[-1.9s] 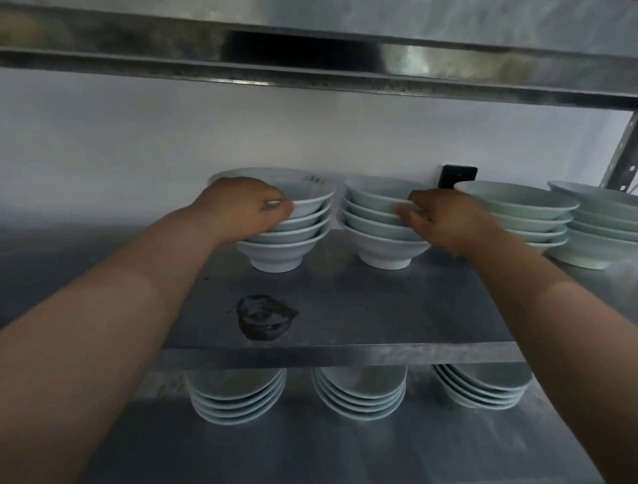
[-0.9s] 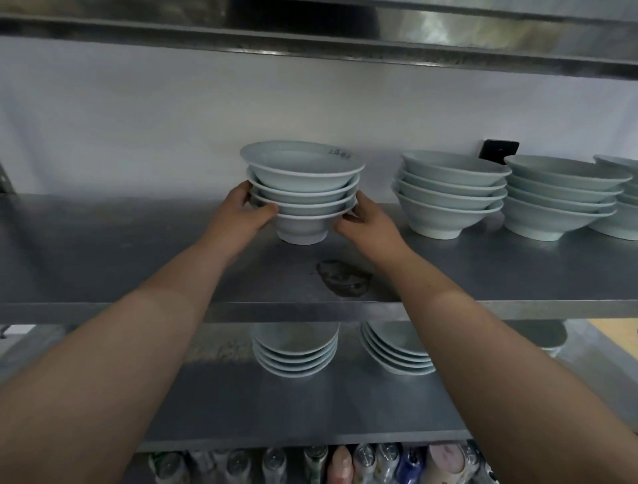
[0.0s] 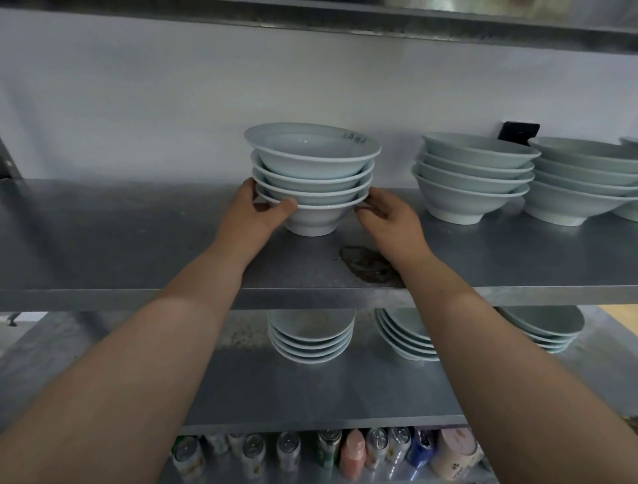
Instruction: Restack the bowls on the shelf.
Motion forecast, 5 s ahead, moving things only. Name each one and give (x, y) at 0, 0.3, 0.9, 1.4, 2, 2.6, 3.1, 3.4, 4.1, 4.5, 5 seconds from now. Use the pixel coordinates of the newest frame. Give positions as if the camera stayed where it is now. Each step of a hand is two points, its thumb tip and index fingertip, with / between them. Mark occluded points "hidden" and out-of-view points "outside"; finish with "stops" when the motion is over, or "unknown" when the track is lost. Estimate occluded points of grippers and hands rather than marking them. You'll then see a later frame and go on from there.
pale blue-white bowl: (312, 151) (309, 150) (309, 149) (324, 123) (398, 101) (327, 190) (325, 217) (327, 219) (324, 220) (319, 218) (315, 218)
stack of three pale bowls: (312, 201) (309, 201) (309, 201) (312, 192) (288, 171) (241, 83) (331, 146) (334, 161) (324, 169) (320, 167) (317, 167)
left hand: (293, 198)/(275, 181) (266, 162)/(229, 143) (266, 154)/(239, 132) (290, 221)/(289, 180) (273, 198)/(265, 184) (238, 128)/(227, 109) (318, 179)/(317, 161) (322, 188)/(325, 174) (305, 193)/(268, 160) (300, 185)/(282, 160) (292, 194)/(277, 171)
right hand: (361, 215)/(354, 195) (366, 180)/(385, 161) (353, 157)/(375, 120) (368, 121)/(375, 127) (436, 117)/(437, 116) (367, 209)/(362, 204) (361, 212)/(379, 193) (374, 210)/(395, 175) (366, 177)/(374, 159) (356, 175)/(359, 158) (352, 183)/(360, 166)

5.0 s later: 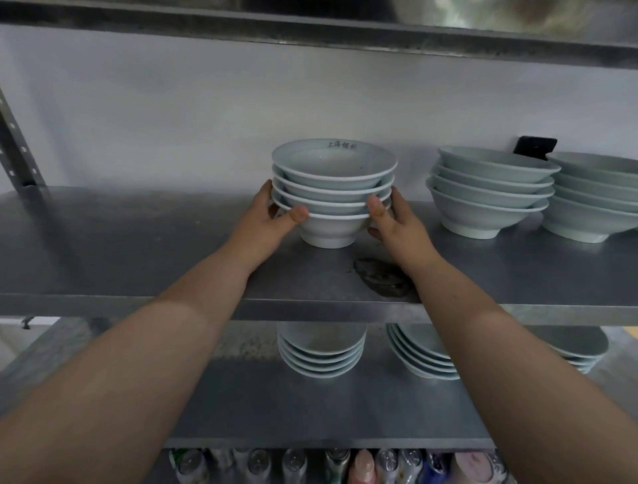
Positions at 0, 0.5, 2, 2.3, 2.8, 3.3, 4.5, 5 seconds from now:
pale blue-white bowl: (330, 230) (326, 231) (296, 223) stops
stack of three pale bowls: (333, 180) (330, 181) (279, 176) stops
stack of four pale bowls: (488, 192) (488, 192) (497, 194) (483, 198) (487, 200) (478, 200) (454, 198) (454, 198)
left hand: (308, 206)/(293, 182) (305, 205)/(287, 178) (487, 200)/(465, 194) (470, 215)/(450, 193) (500, 219)/(449, 189) (479, 215)/(441, 192) (628, 243)/(634, 227) (619, 208)/(588, 190)
right hand: (368, 195)/(376, 179) (358, 205)/(372, 179) (550, 211)/(549, 185) (545, 215)/(550, 189) (560, 215)/(547, 197) (555, 217)/(547, 202) outside outside

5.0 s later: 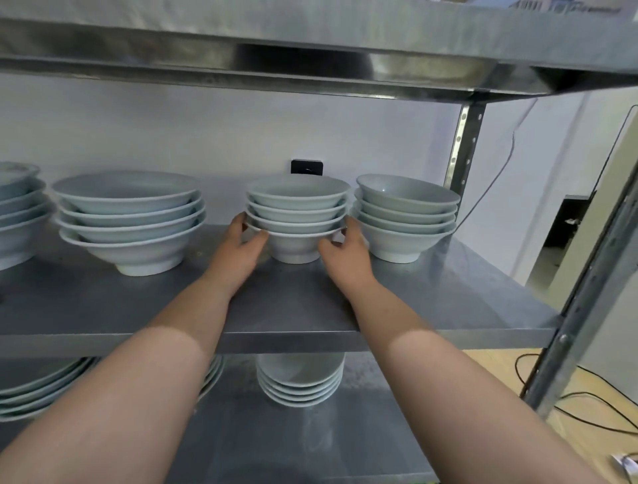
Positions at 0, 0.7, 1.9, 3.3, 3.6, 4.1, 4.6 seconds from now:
stack of four pale bowls: (296, 218) (299, 224) (302, 228) (311, 229) stops
stack of four pale bowls: (404, 218) (404, 218) (404, 218) (406, 216) (431, 221) stops
left hand: (269, 228)/(258, 210) (245, 230)/(250, 228) (253, 229)/(249, 224) (419, 243)/(389, 215) (423, 249)/(414, 224) (414, 208)/(400, 187) (413, 228)/(409, 218)
right hand: (323, 238)/(337, 215) (348, 235)/(341, 239) (358, 237)/(352, 217) (455, 230)/(446, 221) (493, 229)/(480, 231) (496, 211)/(503, 198) (495, 222)/(489, 210)

